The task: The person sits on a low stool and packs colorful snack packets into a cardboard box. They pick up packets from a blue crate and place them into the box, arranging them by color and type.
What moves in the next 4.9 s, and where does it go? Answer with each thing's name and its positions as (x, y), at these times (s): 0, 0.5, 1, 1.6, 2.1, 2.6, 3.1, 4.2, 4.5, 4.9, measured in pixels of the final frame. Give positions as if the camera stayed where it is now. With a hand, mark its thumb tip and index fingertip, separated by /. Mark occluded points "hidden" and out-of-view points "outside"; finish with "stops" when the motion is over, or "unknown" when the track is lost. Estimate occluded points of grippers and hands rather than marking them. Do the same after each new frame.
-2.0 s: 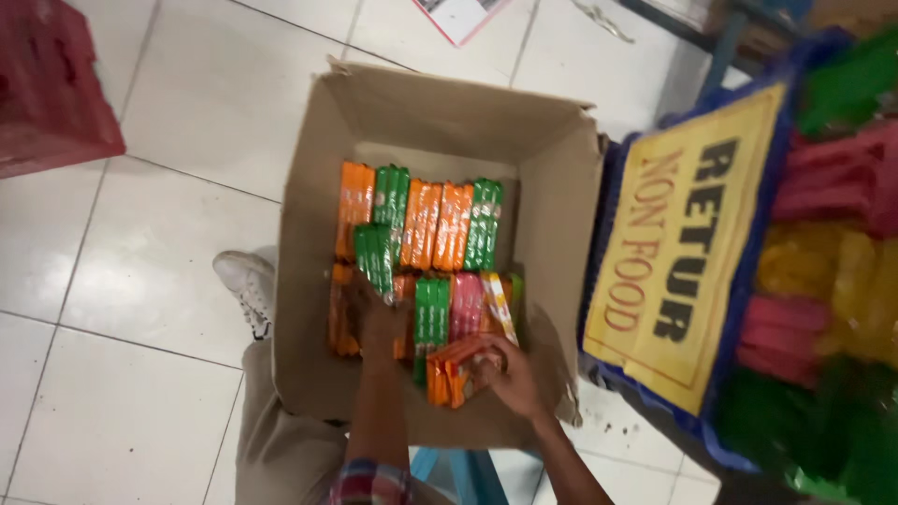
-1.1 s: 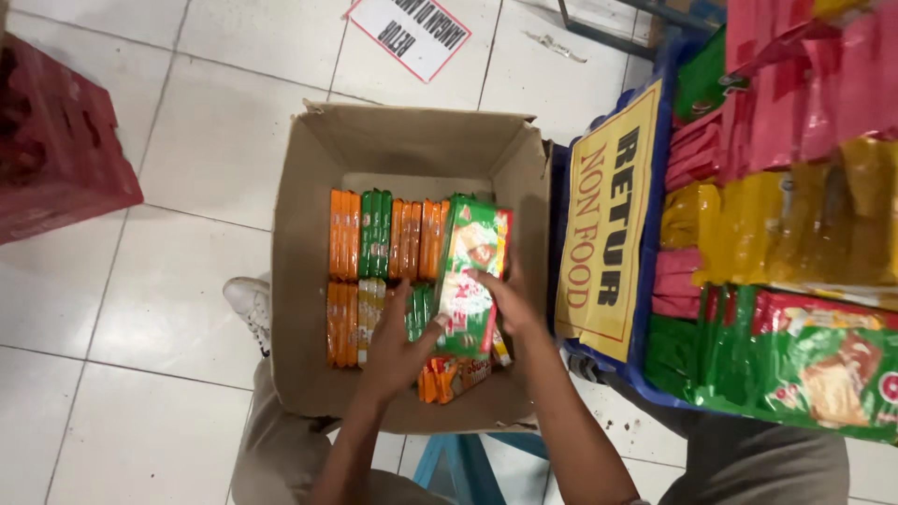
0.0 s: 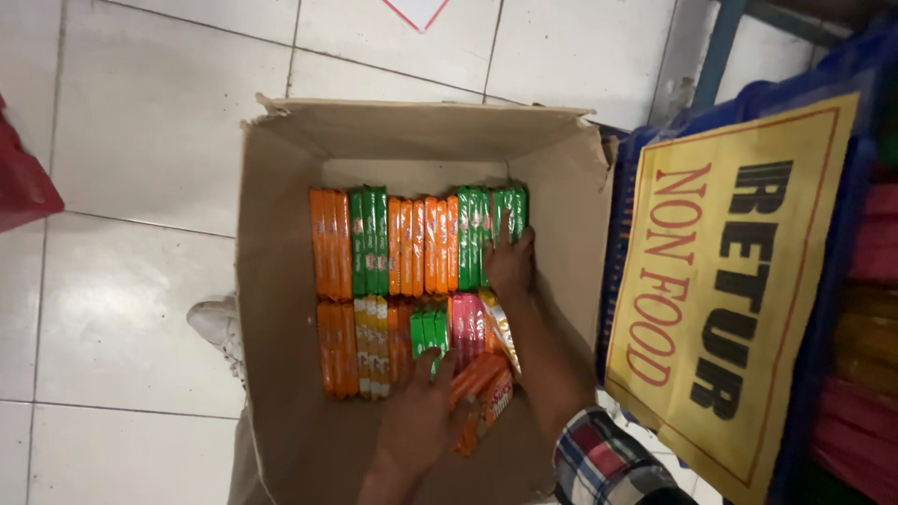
orange wafer packet bundle: (481, 398) (481, 398) (481, 398) (471, 406) (459, 381) (483, 332) (406, 175) (365, 165) stops
green wafer packet bundle: (429, 337) (429, 337) (429, 337) (429, 337) (429, 337) (429, 337) (429, 337) (429, 337) (432, 345) (456, 359)
yellow wafer packet: (501, 330) (501, 330) (500, 305) (505, 324) (499, 342) stops
open cardboard box: (421, 302) (421, 302) (421, 302) (421, 302) (421, 302) (421, 302) (440, 299) (439, 297) (420, 317) (425, 303)
left hand: (469, 402)/(454, 357) (457, 400)/(446, 356) (453, 399)/(435, 359) (486, 435)/(455, 391) (484, 426)/(436, 376) (470, 469)/(442, 396) (314, 355)/(280, 318) (328, 339)/(278, 316) (354, 341)/(290, 299) (445, 370)/(396, 307)
right hand: (490, 243)/(510, 209) (504, 282)/(507, 294) (520, 369)/(526, 341) (517, 422)/(506, 395) (495, 434)/(498, 411) (480, 325)/(476, 313) (411, 210)/(399, 154) (397, 317)/(436, 269) (406, 381)/(442, 326) (475, 374)/(501, 317)

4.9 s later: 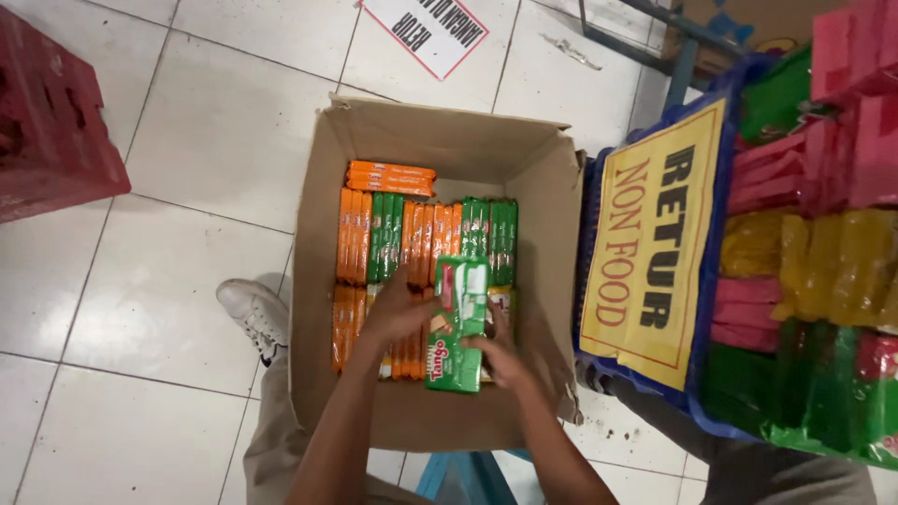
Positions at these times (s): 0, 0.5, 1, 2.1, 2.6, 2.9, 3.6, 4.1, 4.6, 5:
green wafer packet bundle: (457, 323) (453, 286) (462, 231) (471, 186) stops
yellow wafer packet: (501, 316) (501, 316) (501, 316) (501, 316) (501, 316) (501, 316) (492, 324) (502, 333) (515, 329) (516, 323)
open cardboard box: (438, 278) (438, 278) (438, 278) (435, 247) (435, 247) (437, 248) (436, 269) (433, 271) (433, 271) (435, 262)
left hand: (453, 308)/(413, 269) (485, 281)/(444, 271) (497, 308)/(464, 263) (364, 284)/(319, 250) (366, 290)/(323, 254) (373, 288)/(327, 255) (370, 298)/(333, 266) (334, 344)/(307, 314) (340, 345)/(308, 319) (362, 398)/(320, 372)
right hand: (472, 346)/(496, 304) (443, 340)/(483, 261) (462, 263)/(481, 230) (495, 214)/(488, 165) (442, 208)/(456, 176) (441, 206)/(456, 175) (465, 342)/(487, 301) (475, 340)/(487, 352) (507, 350)/(508, 342) (508, 366)/(507, 347)

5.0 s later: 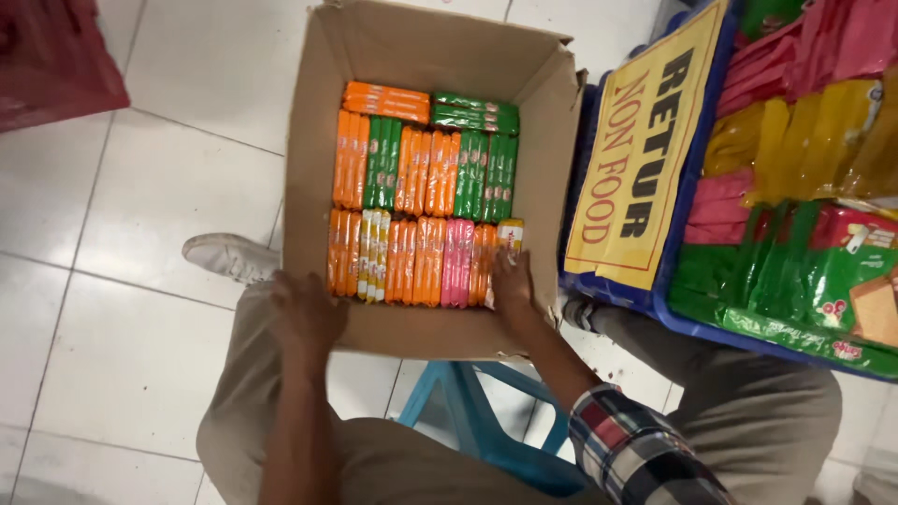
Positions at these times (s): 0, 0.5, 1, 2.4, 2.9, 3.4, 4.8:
yellow wafer packet: (507, 252) (513, 245) (497, 270) stops
yellow wafer packet bundle: hidden hidden outside outside outside outside (431, 280)
open cardboard box: (428, 185) (428, 183) (425, 185) (431, 232) (428, 231) (426, 229) (418, 199)
left hand: (351, 309)/(312, 283) (455, 332)/(441, 326) (458, 348)/(446, 352) (510, 395)/(500, 364) unknown
right hand: (496, 294)/(497, 278) (496, 303)/(497, 296) (495, 306)/(498, 305) (833, 433)/(834, 416) outside outside (578, 399)/(580, 370)

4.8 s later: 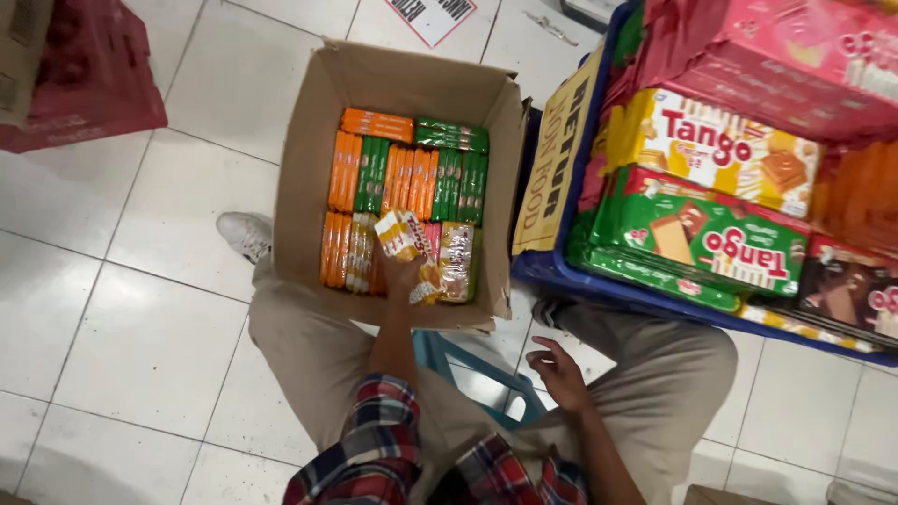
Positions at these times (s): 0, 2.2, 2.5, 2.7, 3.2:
yellow wafer packet bundle: (407, 255) (483, 295) stops
orange wafer packet bundle: (859, 189) outside outside (790, 264) (450, 279)
right hand: (530, 360)/(534, 339) outside outside (804, 356)/outside (521, 340)/(545, 281)

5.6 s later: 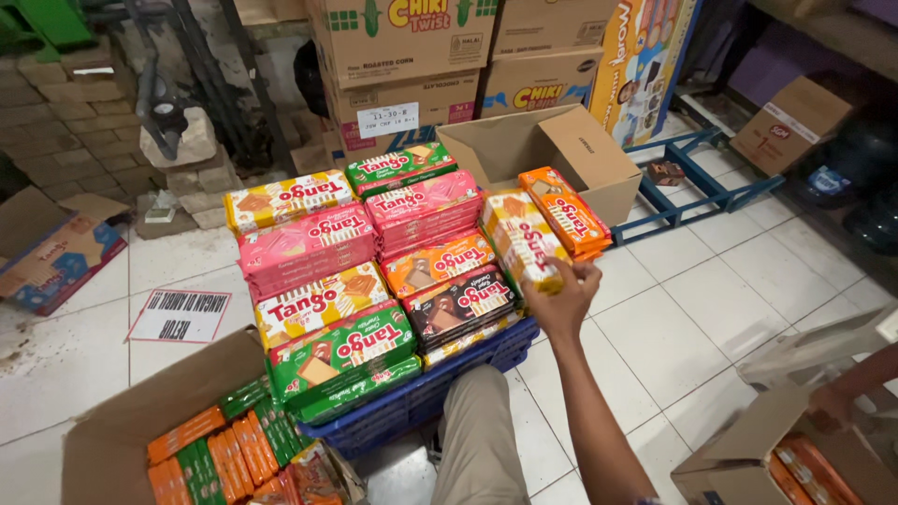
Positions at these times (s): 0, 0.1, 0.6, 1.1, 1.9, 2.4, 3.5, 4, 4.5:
yellow wafer packet bundle: (525, 241) (526, 247) (517, 247) (517, 287) outside outside outside stops
orange wafer packet bundle: (564, 210) (564, 210) (564, 210) (564, 210) (564, 210) (564, 210) (564, 210) (549, 203) (531, 240)
right hand: (526, 287)/(551, 266) (524, 296)/(551, 270) (502, 282)/(532, 240) (512, 324)/(539, 270) outside/(336, 501) outside (523, 322)/(528, 319) (533, 234)/(551, 188) (537, 270)/(548, 208)

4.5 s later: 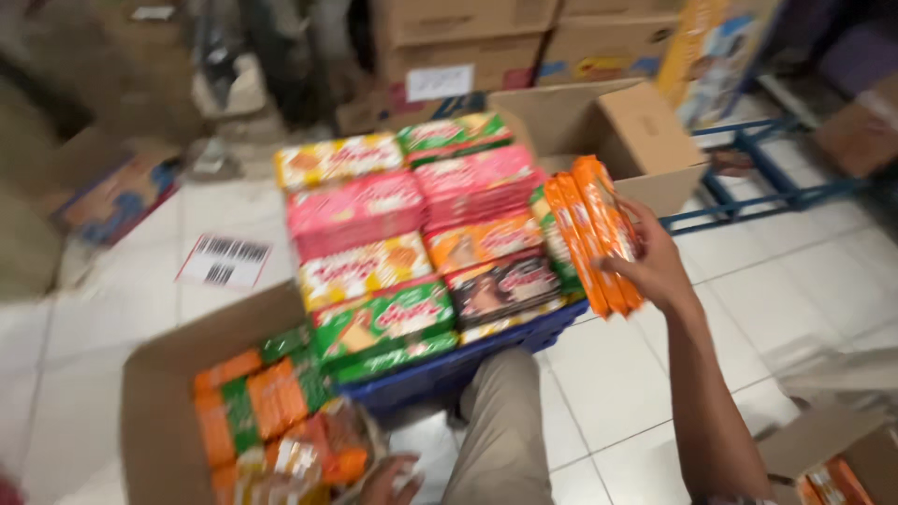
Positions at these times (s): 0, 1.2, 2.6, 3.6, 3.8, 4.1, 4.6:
orange wafer packet bundle: (593, 236) (266, 488) stops
pink wafer packet bundle: (355, 205) (355, 205) (347, 205) (244, 457) (285, 500) (293, 458) (300, 466)
left hand: (426, 485)/(423, 464) (285, 467)/(236, 499) outside/(335, 503) outside outside/(270, 474) (318, 500)/(281, 456) (323, 465)/(290, 464)
right hand: (592, 266)/(613, 200) outside/(395, 482) (379, 235)/(340, 183) (318, 476)/(234, 400) outside/(227, 490) (369, 504)/(336, 437) (455, 491)/(460, 452)

